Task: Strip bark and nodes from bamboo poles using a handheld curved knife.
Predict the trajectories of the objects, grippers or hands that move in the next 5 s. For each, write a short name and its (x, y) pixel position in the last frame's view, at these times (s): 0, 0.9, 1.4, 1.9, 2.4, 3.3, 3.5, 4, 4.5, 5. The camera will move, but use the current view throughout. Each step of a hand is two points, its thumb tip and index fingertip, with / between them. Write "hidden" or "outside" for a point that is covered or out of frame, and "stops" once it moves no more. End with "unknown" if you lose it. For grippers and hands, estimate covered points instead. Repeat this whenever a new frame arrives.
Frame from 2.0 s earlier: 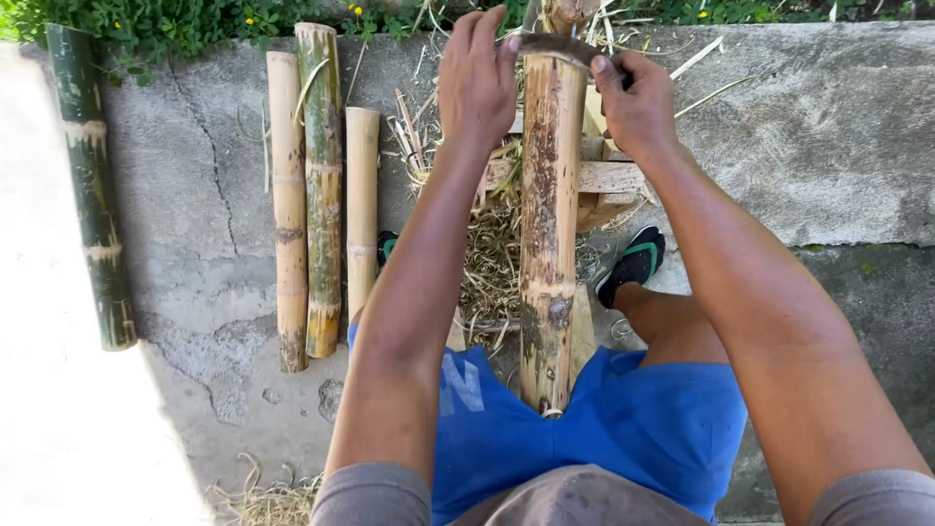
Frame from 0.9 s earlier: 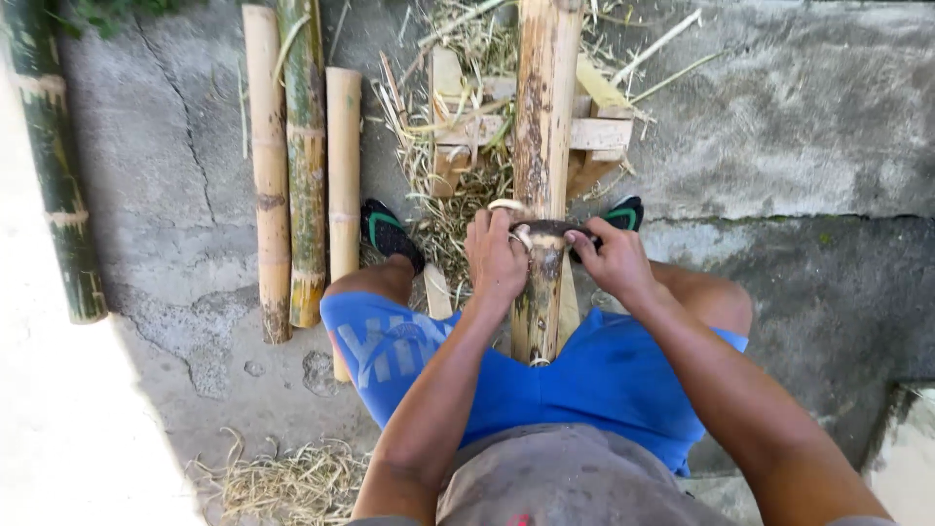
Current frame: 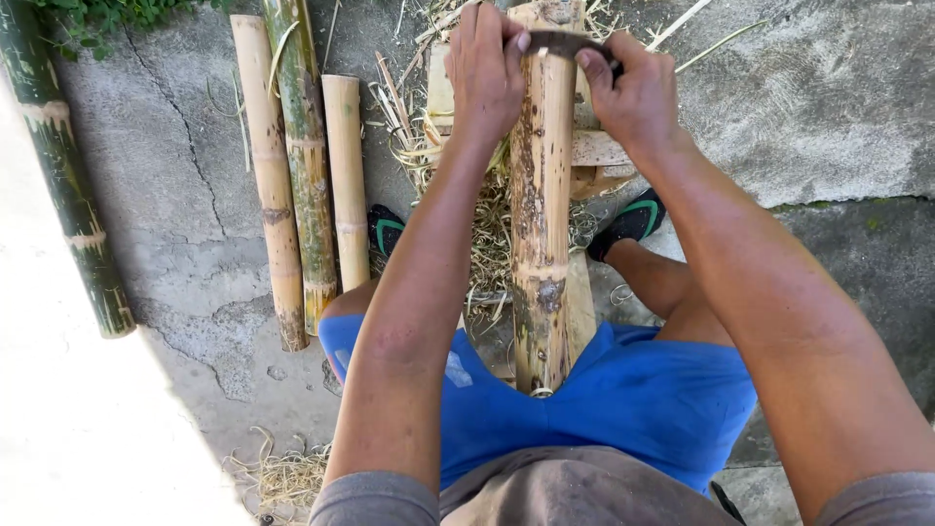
dark curved knife: (562, 42) (559, 146) (561, 40) (552, 258) (559, 250) (563, 203) (562, 296) (555, 247) (554, 296) (559, 333)
left hand: (521, 34)/(511, 39) (515, 142)/(514, 149) (518, 34)/(508, 34) (518, 256)/(515, 250) (521, 244)/(518, 247) (522, 207)/(519, 208) (525, 293)/(520, 286) (519, 242)/(513, 240) (518, 290)/(516, 289) (529, 329)/(523, 330)
right hand: (580, 48)/(597, 68) (580, 152)/(586, 146) (578, 56)/(598, 59) (566, 268)/(588, 272) (577, 253)/(596, 262) (580, 208)/(589, 214) (582, 297)/(594, 302) (569, 254)/(591, 264) (572, 305)/(590, 311) (578, 328)/(592, 334)

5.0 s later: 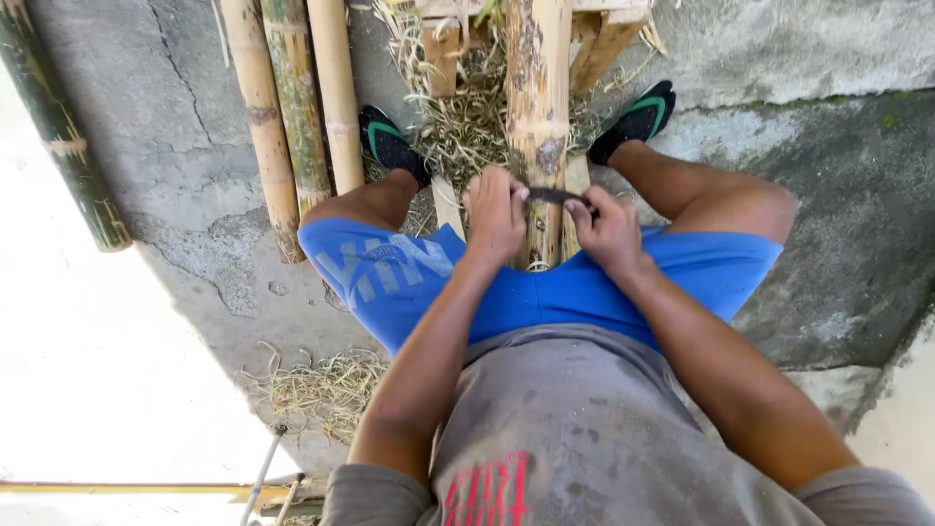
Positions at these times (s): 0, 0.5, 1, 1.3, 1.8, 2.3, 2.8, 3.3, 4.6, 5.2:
dark curved knife: (552, 194) (556, 177) (550, 230) (554, 113) (557, 111) (558, 189) (558, 188) (553, 138) (556, 161) (561, 129)
left hand: (521, 192)/(516, 192) (524, 170)/(518, 170) (521, 229)/(517, 228) (525, 110)/(518, 105) (525, 105)/(522, 106) (528, 176)/(524, 177) (533, 177)/(529, 177) (524, 136)/(519, 133) (525, 157)/(521, 157) (537, 122)/(528, 121)
right hand: (572, 187)/(585, 195) (571, 174)/(591, 187) (569, 240)/(575, 238) (572, 121)/(584, 135) (570, 113)/(586, 129) (570, 187)/(583, 202) (573, 192)/(589, 205) (565, 148)/(585, 161) (570, 169)/(588, 185) (573, 131)/(588, 143)

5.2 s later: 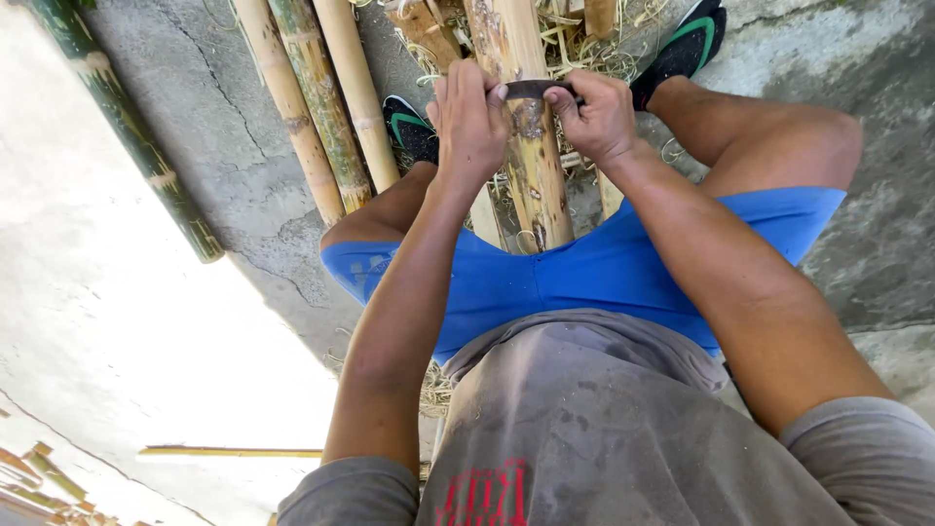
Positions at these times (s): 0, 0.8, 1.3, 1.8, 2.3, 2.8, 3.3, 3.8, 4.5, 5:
dark curved knife: (532, 89) (536, 98) (555, 197) (541, 93) (548, 131) (562, 182) (559, 131) (534, 96) (518, 142) (526, 101)
left hand: (501, 87)/(491, 89) (501, 104)/(494, 100) (527, 207)/(520, 204) (509, 95)/(502, 90) (519, 137)/(511, 131) (536, 180)/(528, 175) (539, 132)/(528, 122) (500, 97)/(489, 98) (484, 147)/(481, 145) (484, 102)/(484, 104)
right hand: (545, 89)/(570, 98) (547, 101)/(576, 110) (568, 205)/(590, 206) (550, 100)/(573, 110) (560, 130)/(580, 137) (569, 180)/(581, 189) (569, 135)/(579, 152) (542, 101)/(580, 108) (547, 150)/(565, 150) (543, 112)/(561, 116)

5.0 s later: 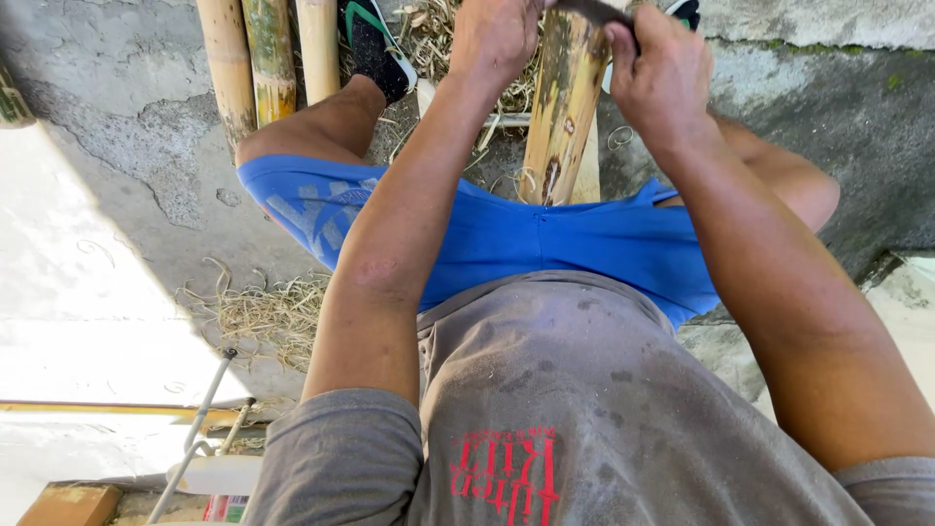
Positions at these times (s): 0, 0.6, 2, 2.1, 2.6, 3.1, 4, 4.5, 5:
dark curved knife: (593, 10) (538, 193) (587, 44) (593, 13) (582, 106) (555, 201) (571, 200) (605, 76) (573, 218)
left hand: outside/(532, 1) (508, 175)/(509, 173) (541, 35)/(538, 34) (545, 3)/outside (542, 98)/(543, 92) (517, 196)/(525, 185) (531, 209)/(542, 194) (572, 74)/(571, 67) (549, 213)/(552, 200)
right hand: (617, 26)/(631, 39) (560, 205)/(580, 208) (612, 57)/(634, 72) (617, 27)/(644, 46) (595, 114)/(618, 128) (575, 205)/(593, 211) (583, 205)/(602, 210) (611, 89)/(626, 97) (586, 218)/(589, 215)

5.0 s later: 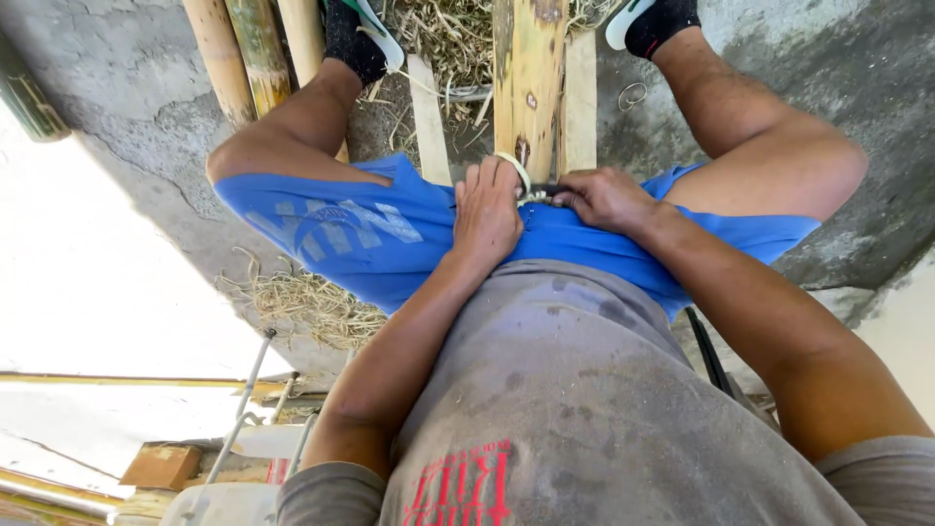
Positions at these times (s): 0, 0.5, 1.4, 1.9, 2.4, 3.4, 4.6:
dark curved knife: (544, 190) (557, 70) outside (518, 117) outside outside (517, 152)
left hand: (514, 188)/(514, 173) (514, 80)/(519, 67) unknown
right hand: (561, 189)/(565, 185) (577, 80)/(587, 88) outside/(558, 0) (522, 127)/(548, 131) outside/(557, 12) outside/(547, 5) (531, 155)/(548, 153)

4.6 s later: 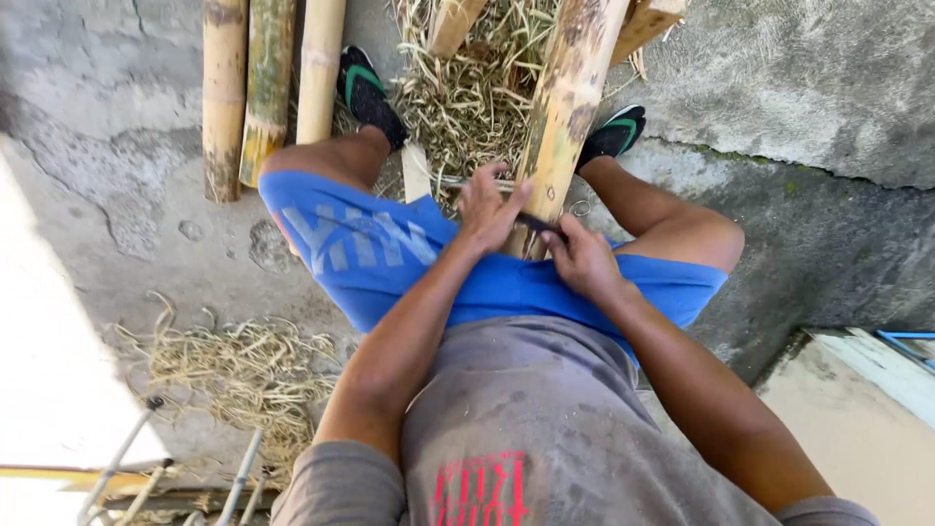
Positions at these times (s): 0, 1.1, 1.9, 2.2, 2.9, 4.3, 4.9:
dark curved knife: (538, 225) hidden (608, 53) outside outside outside outside
thick, partly stripped bamboo pole: (580, 66) (580, 66) (580, 66) (580, 66) (580, 66) (588, 20) (595, 15)
left hand: (532, 182)/(503, 160) outside outside outside outside (635, 60)/(552, 21) outside
right hand: (551, 228)/(564, 230) outside (628, 47)/(642, 68) outside outside outside outside

